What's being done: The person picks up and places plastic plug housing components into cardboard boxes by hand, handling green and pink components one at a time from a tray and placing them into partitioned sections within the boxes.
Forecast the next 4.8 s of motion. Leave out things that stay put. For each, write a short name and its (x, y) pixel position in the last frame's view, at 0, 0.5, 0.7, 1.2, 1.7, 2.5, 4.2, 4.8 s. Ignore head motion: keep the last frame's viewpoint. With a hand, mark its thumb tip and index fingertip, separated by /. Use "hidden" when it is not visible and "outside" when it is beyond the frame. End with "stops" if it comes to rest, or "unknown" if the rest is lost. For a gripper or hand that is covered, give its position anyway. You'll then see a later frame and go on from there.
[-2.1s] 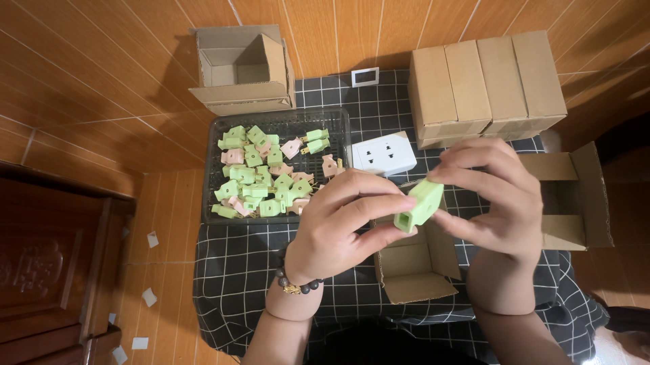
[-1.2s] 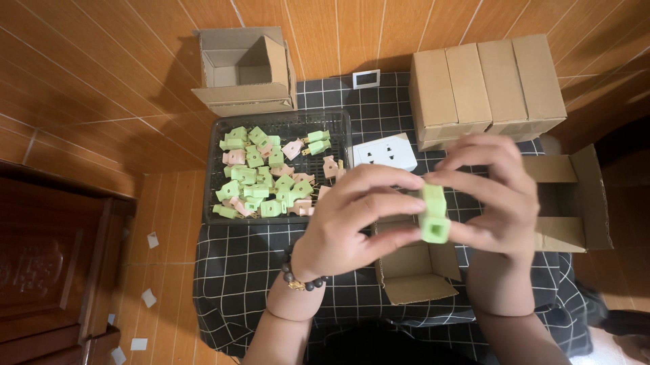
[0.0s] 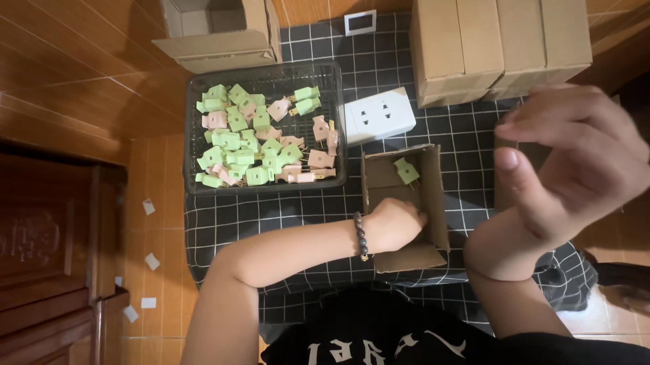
green two-pin plug: (431, 201) (434, 204) (435, 205) (438, 190) (415, 180) (408, 187) hidden (560, 150)
small open cardboard box: (404, 206) (404, 206) (404, 206) (404, 206) (404, 206) (404, 206) (357, 217) (377, 238)
left hand: (399, 226)/(410, 223) (407, 214)/(423, 202) (447, 236)/(448, 183) (409, 205)/(404, 172) (387, 177)/(388, 143) (393, 162)/(393, 148) (337, 177)/(349, 172) (377, 144)/(380, 90)
right hand: (504, 146)/(507, 135) (513, 155)/(513, 136) (485, 201)/(482, 153) (453, 207)/(444, 168) (423, 207)/(440, 163) (421, 219)/(419, 189) unknown

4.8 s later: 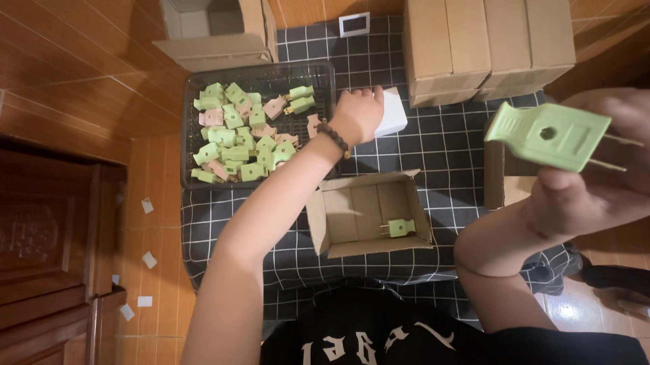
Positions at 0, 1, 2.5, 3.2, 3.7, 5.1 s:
green two-pin plug: (550, 136) (412, 171) (456, 161) (402, 151) (364, 128) (386, 100)
white power socket block: (378, 114) (374, 129) (374, 129) (374, 129) (379, 128) (382, 132)
left hand: (376, 140)/(380, 88) (391, 182)/(393, 149) (253, 182)/(363, 82) (398, 181)/(397, 115) (371, 144)/(370, 122) (392, 114)/(394, 100)
right hand: (551, 174)/(603, 105) (424, 195)/(436, 152) (441, 196)/(433, 139) (409, 165)/(413, 125) (403, 138)/(402, 105) (394, 149)/(405, 107)

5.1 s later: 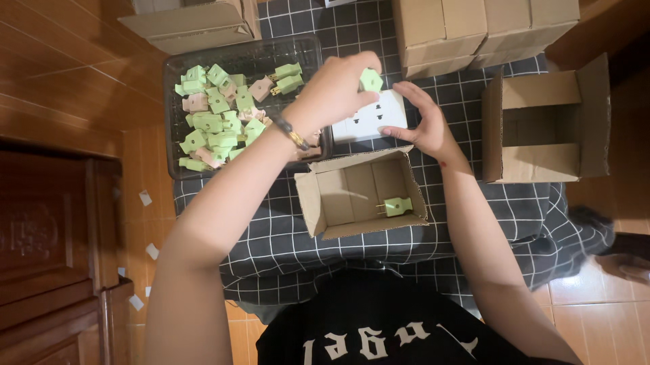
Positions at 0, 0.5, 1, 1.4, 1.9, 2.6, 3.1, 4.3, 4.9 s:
green two-pin plug: (371, 81) (378, 109) (381, 106) (384, 104) (397, 116) (399, 188) (394, 193) stops
green two-pin plug: (255, 129) (255, 129) (255, 129) (255, 129) (255, 129) (255, 129) (255, 129) (380, 158) (390, 157)
left hand: (377, 96)/(379, 80) (367, 97)/(371, 106) (387, 114)/(385, 103) (376, 114)/(378, 92) (398, 144)/(396, 119) (375, 187)/(374, 193) (386, 193)/(385, 182) (367, 176)/(350, 137) (374, 194)/(364, 135)
right hand: (384, 132)/(393, 87) (384, 131)/(392, 86) (384, 127)/(393, 83) (383, 129)/(394, 84) (387, 131)/(391, 85) (384, 127)/(395, 83) (385, 128)/(395, 82) (405, 179)/(425, 88) (412, 188)/(413, 140)

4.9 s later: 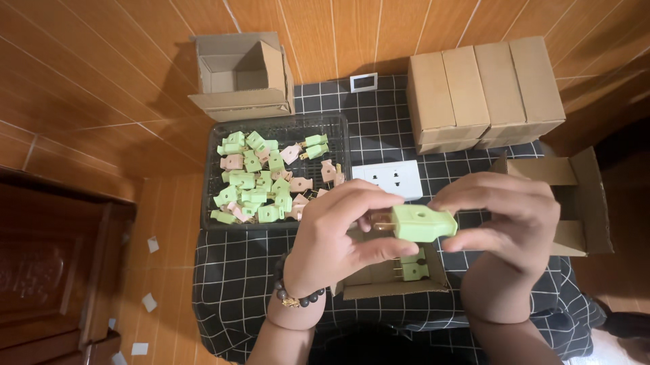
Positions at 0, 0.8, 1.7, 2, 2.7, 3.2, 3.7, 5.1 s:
green two-pin plug: (422, 223) (420, 208) (405, 211) (404, 225) (416, 212) (416, 209) (409, 217) (419, 214)
left hand: (411, 253)/(401, 203) (403, 236)/(392, 187) (418, 238)/(394, 196) (409, 256)/(396, 194) (405, 237)/(393, 191) (403, 230)/(395, 188) (395, 218)/(396, 227) (405, 213)/(406, 191)
right hand: (440, 250)/(439, 209) (429, 230)/(439, 188) (412, 230)/(387, 205) (434, 226)/(402, 226) (449, 205)/(440, 231) (451, 204)/(437, 229) (444, 223)/(426, 216) (443, 233)/(439, 246)

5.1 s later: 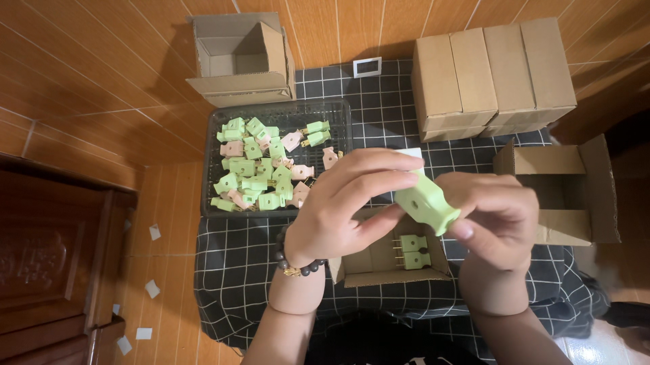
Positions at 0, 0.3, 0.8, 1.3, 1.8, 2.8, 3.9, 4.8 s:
green two-pin plug: (426, 203) (429, 201) (422, 191) (420, 175) (412, 187) (414, 184) (410, 205) (404, 190)
left hand: (411, 202)/(413, 178) (406, 225)/(403, 180) (407, 199)/(402, 165) (401, 196)/(398, 154) (401, 189)/(408, 152) (398, 192)/(397, 145) (407, 225)/(404, 195) (411, 203)/(407, 178)
right hand: (451, 223)/(446, 236) (468, 199)/(450, 189) (462, 191)/(448, 214) (453, 177)/(432, 208) (431, 204)/(426, 203) (446, 183)/(430, 220) (433, 185)/(415, 206) (423, 185)/(421, 162)

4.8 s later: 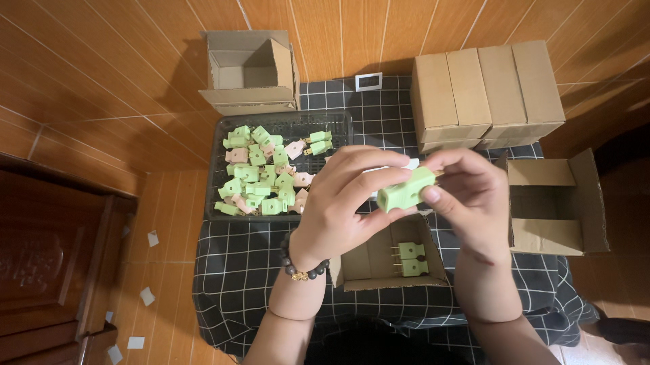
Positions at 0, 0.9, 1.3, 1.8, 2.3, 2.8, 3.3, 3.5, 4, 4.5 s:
green two-pin plug: (406, 190) (382, 152) (371, 163) (377, 155) (382, 146) (402, 158) (403, 160) (404, 161) (405, 163) (401, 144)
white power socket block: (389, 175) (389, 175) (387, 171) (388, 169) (391, 173) (396, 175) (397, 171) (397, 166) (392, 161) (397, 169)
left hand: (414, 200)/(410, 175) (382, 167)/(382, 143) (373, 171)/(367, 161) (379, 168)/(375, 168) (388, 155)/(392, 146) (388, 154)/(401, 154) (394, 161)/(399, 161) (394, 158)/(397, 156) (413, 172)/(404, 156) (414, 161)/(405, 142)
right hand: (423, 186)/(422, 165) (410, 144)/(409, 139) (389, 184)/(404, 144) (388, 190)/(402, 148) (389, 189)/(402, 150) stops

